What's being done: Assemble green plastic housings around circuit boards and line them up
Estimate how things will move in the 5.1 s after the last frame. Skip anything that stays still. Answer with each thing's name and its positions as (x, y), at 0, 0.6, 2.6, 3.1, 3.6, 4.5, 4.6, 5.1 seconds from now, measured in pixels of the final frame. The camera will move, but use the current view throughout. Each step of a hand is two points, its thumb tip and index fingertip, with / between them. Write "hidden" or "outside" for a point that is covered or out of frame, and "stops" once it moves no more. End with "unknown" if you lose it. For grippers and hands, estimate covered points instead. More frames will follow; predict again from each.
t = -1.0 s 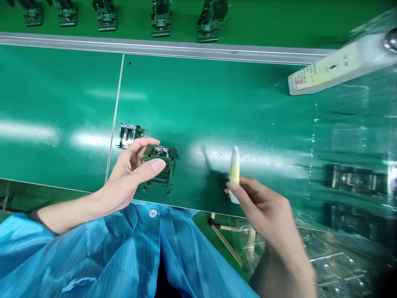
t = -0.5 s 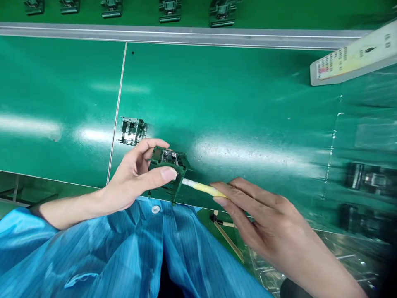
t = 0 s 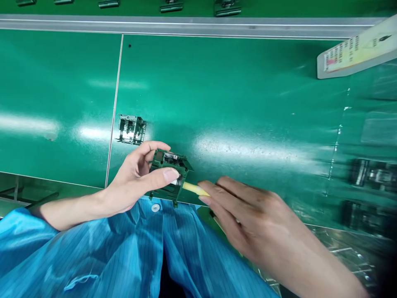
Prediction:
white and yellow cleaning swab: (197, 190) (243, 159) stops
green plastic housing: (169, 174) (170, 170) outside outside outside stops
green plastic housing: hidden hidden hidden hidden hidden (187, 2) outside (161, 139)
left hand: (181, 171)/(170, 149) (182, 159)/(170, 145) unknown
right hand: (212, 194)/(200, 197) (242, 174)/(244, 147) unknown

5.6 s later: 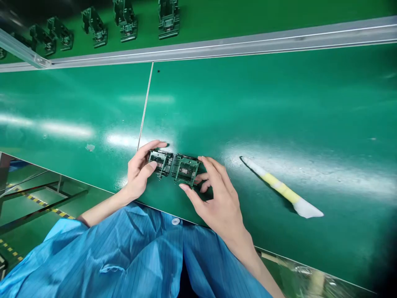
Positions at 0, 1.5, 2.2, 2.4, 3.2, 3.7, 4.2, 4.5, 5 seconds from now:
green plastic housing: (160, 162) (164, 165) (163, 172) (163, 172) (177, 180) (174, 178) (174, 177) (172, 176) (171, 176)
green plastic housing: (186, 170) (192, 172) (187, 183) (189, 184) (204, 184) (203, 187) stops
left hand: (156, 161)/(160, 142) (165, 177)/(166, 148) (162, 190)/(168, 153) (162, 188)/(167, 153) (173, 199)/(190, 155) (171, 198)/(179, 154) (170, 198)/(176, 155) (169, 195)/(174, 152) (168, 196)/(172, 151)
right hand: (184, 181)/(194, 153) (187, 182)/(199, 158) (181, 196)/(193, 169) (183, 193)/(195, 172) (191, 197)/(214, 168) (190, 198)/(215, 169) (194, 197)/(215, 171) (192, 198)/(218, 174) (191, 198)/(214, 172)

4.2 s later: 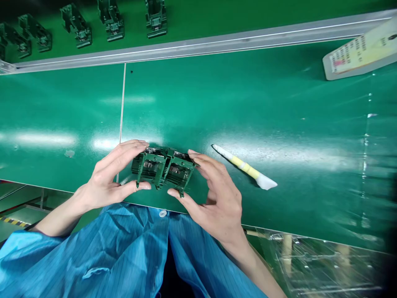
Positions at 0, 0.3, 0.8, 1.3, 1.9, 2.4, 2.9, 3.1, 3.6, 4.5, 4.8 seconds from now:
green plastic housing: (151, 167) (149, 166) (148, 167) (147, 172) (146, 168) (151, 170) (148, 143) (144, 141) (143, 151) (138, 146) (138, 146)
green plastic housing: (178, 173) (177, 171) (176, 172) (175, 178) (174, 174) (187, 178) (215, 172) (218, 176) (234, 144) (171, 161) (171, 161)
left hand: (151, 188)/(149, 145) (150, 186)/(148, 144) (150, 187)/(147, 143) (150, 193)/(150, 145) (148, 186)/(148, 144) (136, 175)/(129, 167) (124, 146)/(116, 129) (147, 162)/(132, 133) (118, 133)/(144, 135) (145, 178)/(130, 147) (169, 190)/(156, 148)
right hand: (173, 184)/(186, 156) (171, 185)/(188, 158) (170, 185)/(185, 157) (169, 191)/(182, 161) (168, 188)/(181, 158) (194, 184)/(188, 195) (214, 189)/(211, 204) (203, 186)/(235, 182) (271, 141)/(226, 137) (178, 181)/(192, 142) (236, 166)/(238, 155)

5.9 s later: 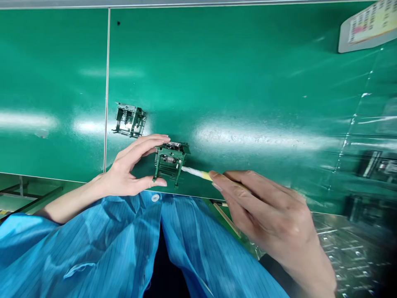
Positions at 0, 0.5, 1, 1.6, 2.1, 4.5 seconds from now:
white and yellow cleaning swab: (206, 175) (203, 176) (190, 173) (191, 173) (194, 175) (191, 181)
green plastic housing: (130, 121) (130, 121) (130, 121) (130, 121) (130, 121) (135, 144)
green plastic housing: (171, 162) (173, 165) (173, 165) (171, 166) (172, 168) (192, 140)
left hand: (167, 186)/(167, 139) (170, 191)/(173, 143) (172, 192)/(174, 145) (169, 191)/(169, 145) (169, 193)/(169, 145) (140, 175)/(129, 125)
right hand: (226, 181)/(212, 178) (209, 184)/(198, 170) (202, 180)/(189, 171) (205, 179)/(188, 171) (204, 178)/(187, 171) (205, 182)/(193, 172)

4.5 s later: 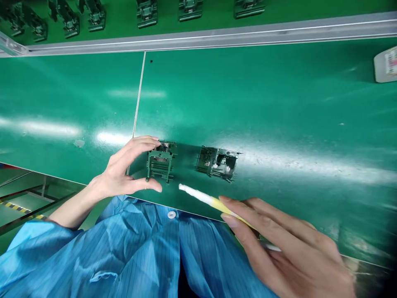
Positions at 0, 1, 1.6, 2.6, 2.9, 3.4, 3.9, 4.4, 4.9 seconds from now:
white and yellow cleaning swab: (220, 205) (194, 196) (202, 194) (181, 190) (190, 193) (244, 168) (293, 145) (290, 150) (290, 150)
green plastic housing: (161, 162) (173, 187) (170, 178) (177, 186) (174, 183) (165, 171) (164, 166) (165, 157) (166, 158)
green plastic housing: (217, 163) (217, 163) (217, 163) (217, 163) (217, 163) (217, 163) (217, 163) (217, 163) (208, 162)
left hand: (163, 192)/(159, 146) (175, 223)/(176, 173) (174, 217)/(170, 162) (177, 223)/(177, 168) (175, 220)/(174, 165) (168, 206)/(163, 153) (167, 195)/(163, 149) (155, 191)/(144, 128) (170, 174)/(169, 142)
right hand: (230, 208)/(218, 196) (204, 201)/(191, 189) (212, 202)/(198, 189) (207, 200)/(191, 189) (208, 200)/(193, 189) unknown

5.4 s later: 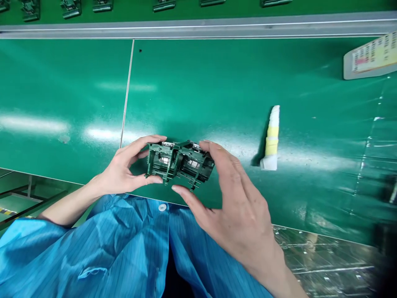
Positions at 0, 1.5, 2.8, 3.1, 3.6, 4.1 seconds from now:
green plastic housing: (162, 161) (160, 172) (161, 168) (157, 157) (158, 161) (160, 162)
green plastic housing: (194, 164) (190, 170) (195, 171) (182, 171) (185, 169) (185, 169)
left hand: (164, 184)/(165, 142) (171, 188)/(174, 147) (162, 187)/(160, 144) (168, 166)/(164, 152) (170, 159)/(161, 158) (167, 165)/(159, 157)
right hand: (178, 179)/(198, 137) (177, 180)/(190, 145) (180, 185)/(213, 139) (173, 168)/(178, 148) (172, 164)/(181, 146) (173, 165)/(180, 151)

